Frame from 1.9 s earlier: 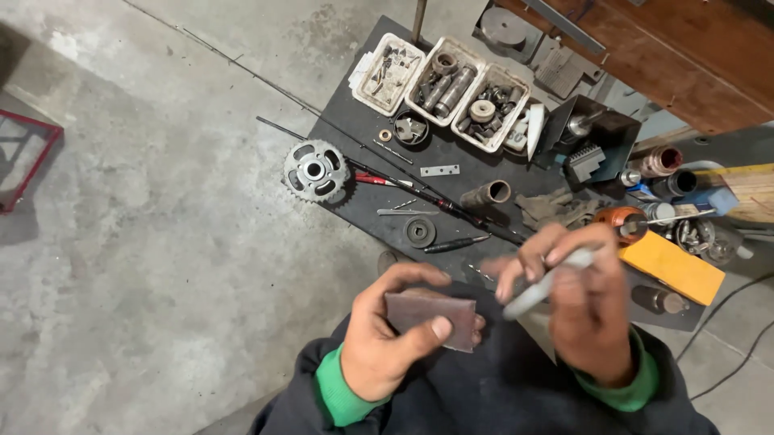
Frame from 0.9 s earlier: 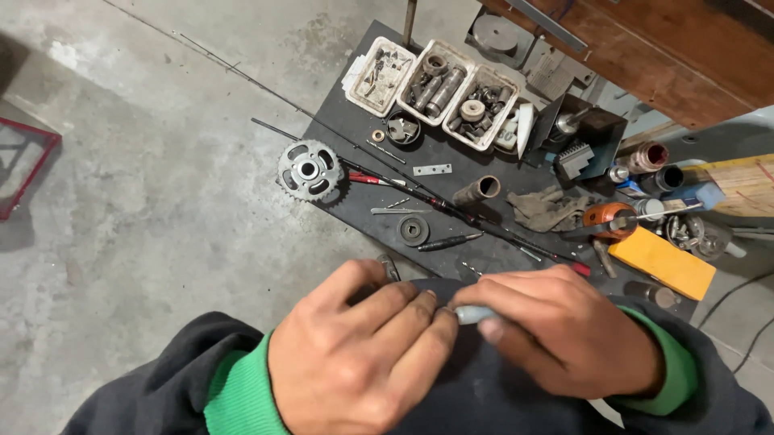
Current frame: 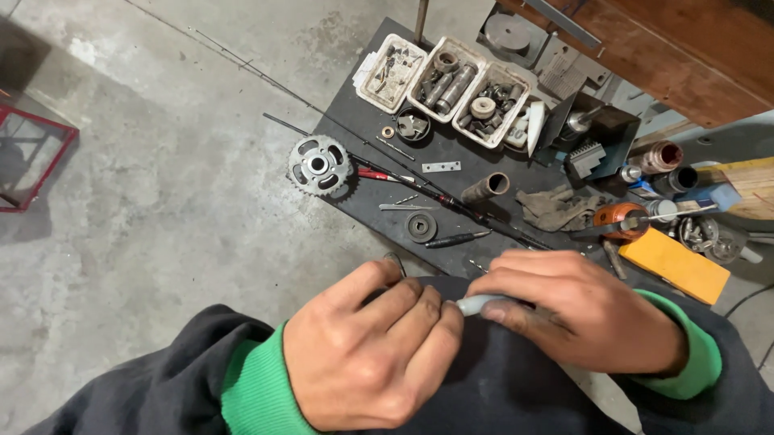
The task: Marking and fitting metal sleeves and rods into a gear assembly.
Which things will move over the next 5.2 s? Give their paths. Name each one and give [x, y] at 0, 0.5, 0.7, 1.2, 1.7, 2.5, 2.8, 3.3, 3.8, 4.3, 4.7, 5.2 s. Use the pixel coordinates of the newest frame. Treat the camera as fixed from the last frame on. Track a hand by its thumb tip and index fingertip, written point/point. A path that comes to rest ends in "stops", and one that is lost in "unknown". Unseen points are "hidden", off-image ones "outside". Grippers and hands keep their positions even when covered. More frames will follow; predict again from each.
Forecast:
grey plastic sleeve tube: [481, 304] [483, 307] [475, 307] [472, 309] [462, 306] [559, 356] [565, 315] [532, 329] [513, 349] [540, 353] [555, 355] [534, 335]
folded piece of sandpaper: hidden hidden hidden hidden hidden [501, 266] [528, 209] stops
left hand: [457, 329]/[457, 300] [443, 322]/[446, 303] [429, 313]/[431, 301] [420, 315]/[427, 305] [415, 318]/[421, 307] [495, 251]/[486, 239] [538, 289]/[560, 310] [506, 329]/[520, 350] [493, 331]/[510, 355] [432, 263]/[434, 257] [399, 206]/[397, 200] [409, 213]/[410, 207]
right hand: [490, 319]/[477, 302] [476, 314]/[471, 313] [466, 323]/[455, 295] [454, 331]/[447, 301] [447, 324]/[443, 303] [562, 335]/[563, 320] [591, 316]/[608, 313] [548, 338]/[571, 308] [516, 367]/[534, 336] [553, 333]/[558, 308] [552, 336]/[544, 316] [544, 342]/[520, 333]

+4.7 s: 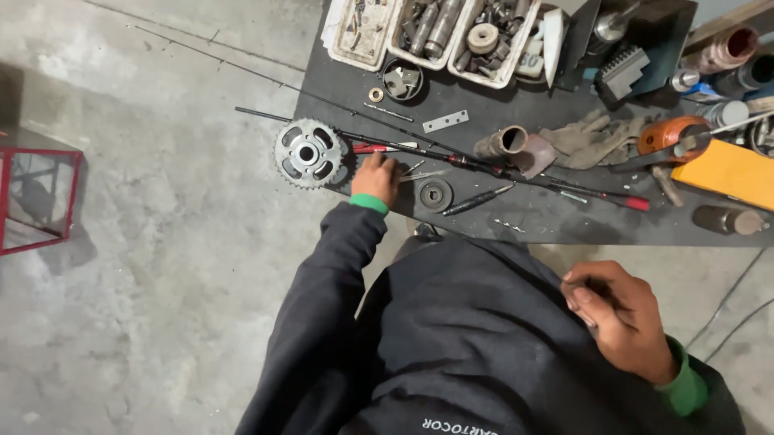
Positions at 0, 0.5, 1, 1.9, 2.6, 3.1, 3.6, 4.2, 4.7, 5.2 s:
grey plastic sleeve tube: [585, 319] [558, 309] [596, 388] [556, 379] [552, 379] [549, 366] [545, 361] [539, 351] [537, 347] [528, 373]
steel scalpel: [421, 175] [421, 175] [402, 179] outside [524, 399] [517, 391] [513, 395] [506, 384] [490, 388] [501, 388]
left hand: [395, 171]/[392, 166] [409, 175]/[409, 168] [395, 191]/[392, 168] [465, 349]/[485, 351] [478, 391]/[447, 383] [479, 375]/[444, 377] [473, 375]/[443, 383] [470, 371]/[430, 369] [455, 356]/[425, 373] [534, 403]/[439, 349]
right hand: [580, 298]/[568, 278] [571, 314]/[541, 308] [593, 394]/[573, 379] [557, 388]/[538, 360] [541, 382]/[543, 363] [541, 383]/[523, 353] [529, 366]/[534, 342] [547, 354]/[517, 336] [528, 368]/[523, 331] [537, 384]/[499, 354]

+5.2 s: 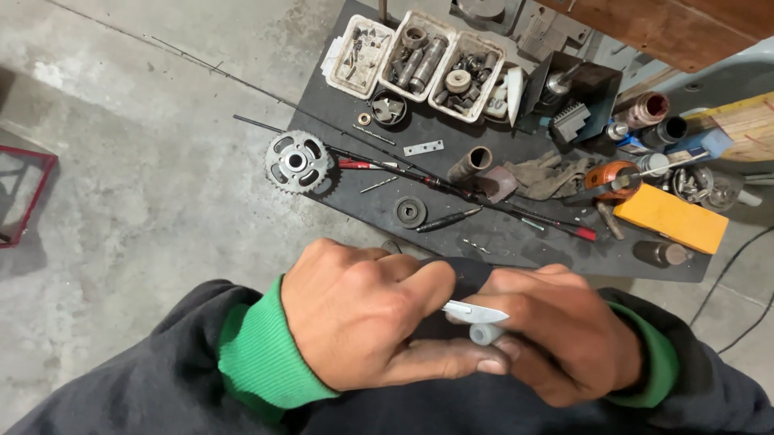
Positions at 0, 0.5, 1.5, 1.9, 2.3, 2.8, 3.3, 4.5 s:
grey plastic sleeve tube: [486, 334] [484, 334] [493, 328] [498, 296] [488, 275] [488, 273] [480, 286] [492, 289]
steel scalpel: [457, 309] [455, 311] [462, 309] [463, 297] [456, 270] [431, 298] [416, 315] [432, 313]
left hand: [489, 354]/[408, 307] [486, 357]/[413, 301] [485, 362]/[430, 293] [481, 310]/[439, 279] [450, 284]/[453, 294] [454, 310]/[468, 290] [451, 326]/[451, 329] [457, 329]/[441, 339]
right hand: [493, 342]/[462, 318] [488, 345]/[463, 300] [508, 313]/[482, 321] [514, 301]/[487, 292] [505, 285]/[467, 252] [478, 289]/[456, 274] [458, 312]/[451, 294] [467, 310]/[462, 296]

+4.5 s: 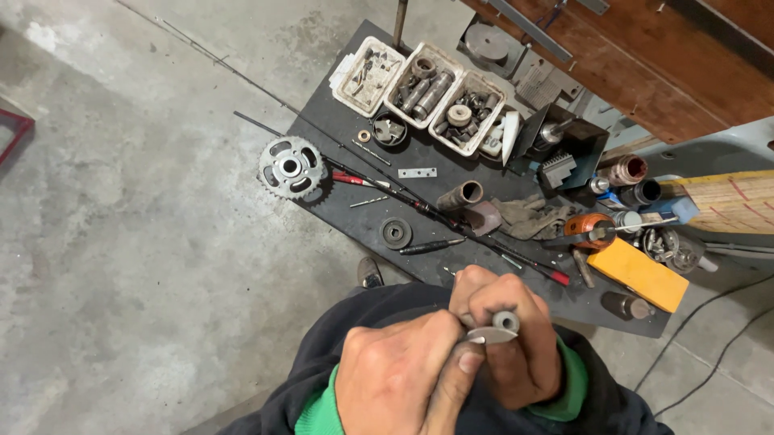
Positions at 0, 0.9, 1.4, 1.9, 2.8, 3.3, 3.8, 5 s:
grey plastic sleeve tube: [505, 323] [492, 318] [483, 285] [522, 300] [555, 313] [457, 253] [276, 289] [236, 138]
steel scalpel: [475, 336] [467, 334] [396, 279] [388, 243] [384, 225] [360, 208] stops
thin black fishing rod tip section: [340, 144] [340, 144] [340, 144] [340, 144] [340, 144] [340, 144] [317, 162] [292, 9]
left hand: [470, 358]/[455, 367] [465, 351]/[453, 358] [396, 295]/[393, 294] [391, 267]/[389, 275] [391, 224]/[391, 229] [431, 266]/[435, 253] [268, 286]/[274, 277] [239, 134]/[251, 144]
right hand: [483, 340]/[475, 327] [480, 341]/[470, 320] [483, 288]/[462, 282] [428, 257]/[388, 222] [553, 313]/[555, 302] [464, 256]/[475, 239] [352, 205]/[351, 200] [313, 44]/[314, 24]

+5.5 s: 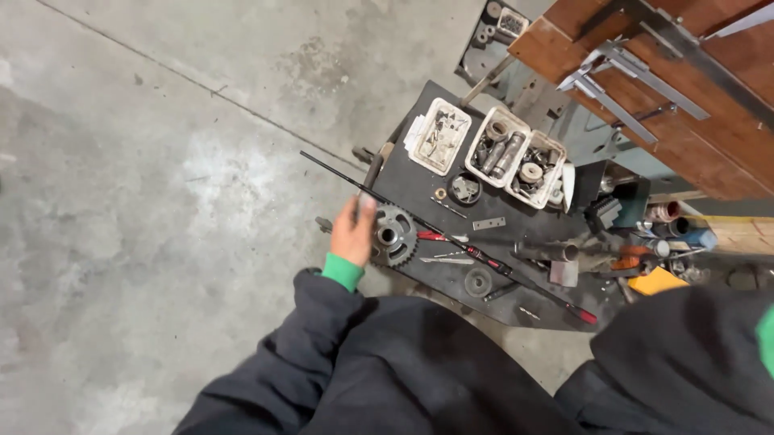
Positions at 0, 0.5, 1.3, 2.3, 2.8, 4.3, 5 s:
grey plastic sleeve tube: [362, 208] [435, 280] [528, 397] outside [479, 430] outside outside
thin black fishing rod tip section: [581, 249] [627, 310] outside outside outside outside outside
left hand: [372, 208]/[361, 201] [460, 293]/[470, 284] [533, 412]/[540, 386] outside [481, 434]/[495, 416] outside outside

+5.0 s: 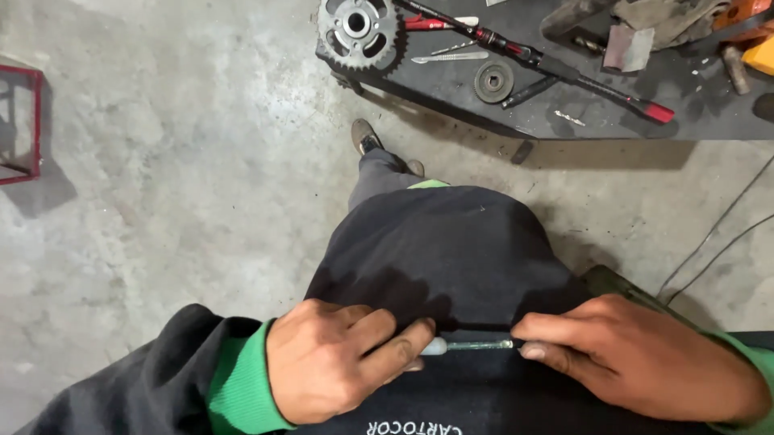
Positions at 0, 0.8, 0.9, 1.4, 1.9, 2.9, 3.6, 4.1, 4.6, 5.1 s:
grey plastic sleeve tube: [426, 347] [385, 337] [378, 334] [393, 338] [387, 343] hidden [343, 236] [125, 161] [67, 152] [47, 124]
thin black fishing rod tip section: [568, 343] [574, 326] [575, 320] [571, 333] [569, 335] [718, 305] [603, 252] [534, 200] [540, 191] [555, 148]
left hand: [412, 360]/[426, 319] [384, 342]/[392, 335] [387, 340]/[395, 341] [392, 349]/[406, 327] [401, 354]/[413, 336] [327, 275]/[321, 279] [405, 228]/[405, 194] [213, 156]/[187, 119] [142, 107]/[107, 67] [109, 96]/[65, 49]
right hand: [530, 359]/[527, 351] [584, 340]/[585, 311] [592, 332]/[561, 299] [574, 343]/[585, 330] [573, 346]/[592, 338] [740, 311]/[721, 292] [605, 250]/[634, 256] [514, 226]/[510, 169] [519, 218]/[515, 202] [537, 173]/[536, 137]

